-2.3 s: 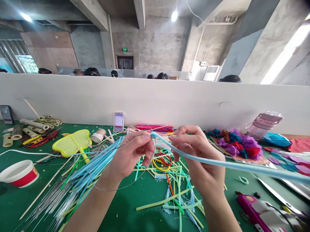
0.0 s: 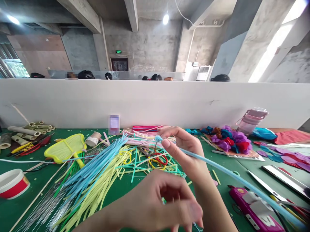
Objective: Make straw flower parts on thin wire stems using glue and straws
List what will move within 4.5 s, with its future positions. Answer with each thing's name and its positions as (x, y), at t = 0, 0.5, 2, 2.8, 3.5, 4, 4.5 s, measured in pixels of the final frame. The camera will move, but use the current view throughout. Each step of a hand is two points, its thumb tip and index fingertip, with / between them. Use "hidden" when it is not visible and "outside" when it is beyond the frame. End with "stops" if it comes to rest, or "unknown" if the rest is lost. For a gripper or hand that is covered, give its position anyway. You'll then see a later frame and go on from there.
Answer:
light blue flexible straw: (213, 164) (194, 170) (141, 178) (105, 182) (118, 168) (133, 142) (124, 151)
thin wire stem with loop: (155, 150) (142, 145) (129, 147) (141, 142) (140, 135) (134, 129) (141, 132)
left hand: (199, 207)/(196, 226) (144, 141)/(146, 134) (131, 138)/(136, 135) (130, 132)/(132, 134) (123, 125)/(125, 128) (120, 121)/(121, 125) (120, 126)/(122, 129)
right hand: (161, 140)/(161, 141) (148, 142)/(147, 133) (136, 154)/(131, 151) (112, 207)/(96, 191) (111, 167)/(114, 173) (130, 154)/(127, 155) (153, 139)/(151, 139)

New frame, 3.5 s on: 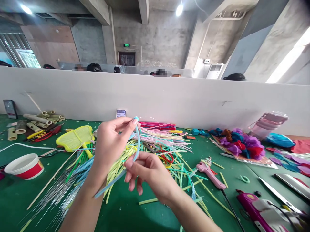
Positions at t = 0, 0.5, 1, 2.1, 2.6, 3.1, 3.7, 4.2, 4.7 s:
light blue flexible straw: (132, 162) (147, 138) (139, 146) (170, 138) (212, 142) (238, 141) (149, 107) (170, 169) (150, 164)
thin wire stem with loop: (154, 131) (149, 125) (157, 128) (167, 188) (181, 222) (172, 159) (151, 131) (169, 111) (165, 126)
left hand: (138, 120)/(138, 123) (135, 115)/(136, 119) (136, 121)/(138, 123) (160, 170)/(166, 169) (164, 195)/(174, 193) (159, 145)/(168, 138) (140, 121)/(144, 118) (152, 132)/(164, 132) (156, 130)/(160, 131)
right hand: (126, 161)/(127, 166) (142, 149)/(138, 150) (168, 136)/(165, 136) (169, 136)/(167, 132) (215, 140)/(223, 128) (222, 140)/(252, 136) (162, 131)/(156, 132) (164, 132)/(160, 137) (166, 133)/(164, 137)

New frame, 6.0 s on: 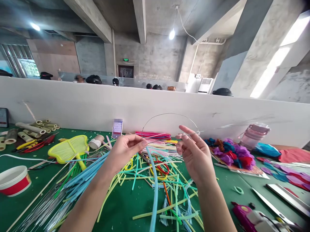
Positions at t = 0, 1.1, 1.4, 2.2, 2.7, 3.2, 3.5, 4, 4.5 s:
light blue flexible straw: (156, 184) (128, 186) (129, 188) (112, 192) (105, 193) (104, 198) (108, 197) (120, 207) (122, 210)
thin wire stem with loop: (172, 132) (191, 140) (182, 140) (173, 151) (178, 146) (175, 143) (161, 141) (149, 136) (152, 142)
left hand: (150, 141)/(148, 142) (157, 159)/(157, 152) (158, 159)/(157, 157) (159, 150)/(152, 160) (156, 157)/(152, 164) (154, 163)/(151, 176) (157, 165)/(154, 176) (160, 158)/(162, 161) (160, 158)/(164, 159)
right hand: (183, 135)/(181, 127) (202, 137)/(198, 137) (190, 133)/(192, 126) (182, 136)/(200, 120) (168, 155)/(154, 156) (168, 159)/(156, 162) (162, 160)/(159, 163) (168, 155)/(158, 149) (166, 149)/(162, 148)

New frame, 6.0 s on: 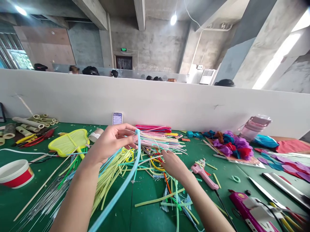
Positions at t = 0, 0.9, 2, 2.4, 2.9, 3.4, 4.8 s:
light blue flexible straw: (131, 175) (108, 168) (109, 153) (130, 155) (114, 151) (121, 162) (126, 114)
thin wire stem with loop: (153, 131) (122, 154) (121, 160) (126, 157) (127, 159) (131, 165) (134, 163)
scissors with red and yellow handles: (157, 161) (155, 155) (146, 132) (163, 134) (164, 134) (168, 132) (158, 126)
left hand: (140, 137)/(138, 133) (126, 129)/(126, 126) (126, 128)/(125, 124) (130, 130)/(129, 127) (131, 131)/(131, 128) (138, 136)/(137, 131) (138, 132)/(138, 130)
right hand: (162, 160)/(161, 156) (157, 148)/(154, 139) (171, 136)/(152, 117) (157, 134)/(159, 123) (167, 135)/(159, 127) (172, 133)/(163, 125) (155, 125)/(156, 127)

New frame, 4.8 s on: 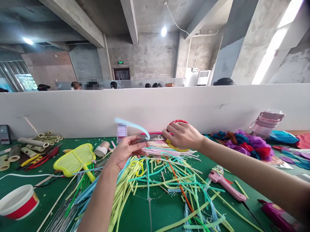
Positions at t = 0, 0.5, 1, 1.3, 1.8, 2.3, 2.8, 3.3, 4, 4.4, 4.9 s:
light blue flexible straw: (133, 125) (113, 141) hidden hidden hidden hidden hidden hidden hidden hidden hidden
thin wire stem with loop: (148, 180) (143, 183) (144, 181) (147, 182) (146, 189) (136, 187) (132, 193) (135, 197) (131, 195) (132, 191) (132, 192)
scissors with red and yellow handles: (170, 136) (163, 138) (170, 169) (167, 178) stops
left hand: (148, 144)/(147, 141) (144, 144)/(142, 140) (147, 148)/(147, 145) (151, 149)/(151, 147) (157, 152)/(147, 149) (148, 152)/(143, 150) (147, 159)/(143, 157) (144, 155)/(141, 153) (145, 154)/(139, 151) (147, 154)/(142, 147) (147, 154)/(141, 151)
right hand: (164, 134)/(165, 135) (162, 131)/(166, 133) (167, 167)/(168, 163) (152, 135)/(149, 145) (148, 148)/(152, 153) (141, 148)/(145, 153) (139, 156)/(145, 156) (139, 154)/(142, 153) (135, 152)/(142, 153) (142, 151)/(144, 153) (140, 152)/(145, 154)

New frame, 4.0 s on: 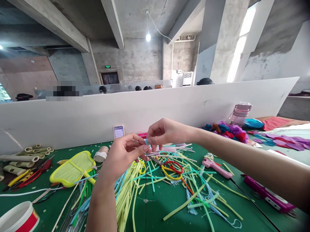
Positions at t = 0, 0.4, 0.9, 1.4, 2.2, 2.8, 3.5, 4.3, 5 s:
thin wire stem with loop: (146, 180) (145, 178) (145, 178) (146, 178) (146, 178) (146, 176) (147, 168) (150, 168) (150, 167)
left hand: (152, 146)/(145, 145) (153, 146)/(147, 142) (153, 146)/(146, 145) (154, 148)/(147, 146) (154, 150)/(149, 147) (153, 148)/(147, 146) (150, 143)/(143, 141) (150, 141)/(145, 139) (153, 141)/(142, 135)
right hand: (145, 144)/(149, 146) (149, 144)/(150, 146) (148, 145)/(150, 147) (148, 143)/(153, 147) (148, 145)/(152, 147) (148, 145)/(151, 146) (146, 138)/(148, 141) (145, 139)/(150, 141) (142, 139)/(147, 141)

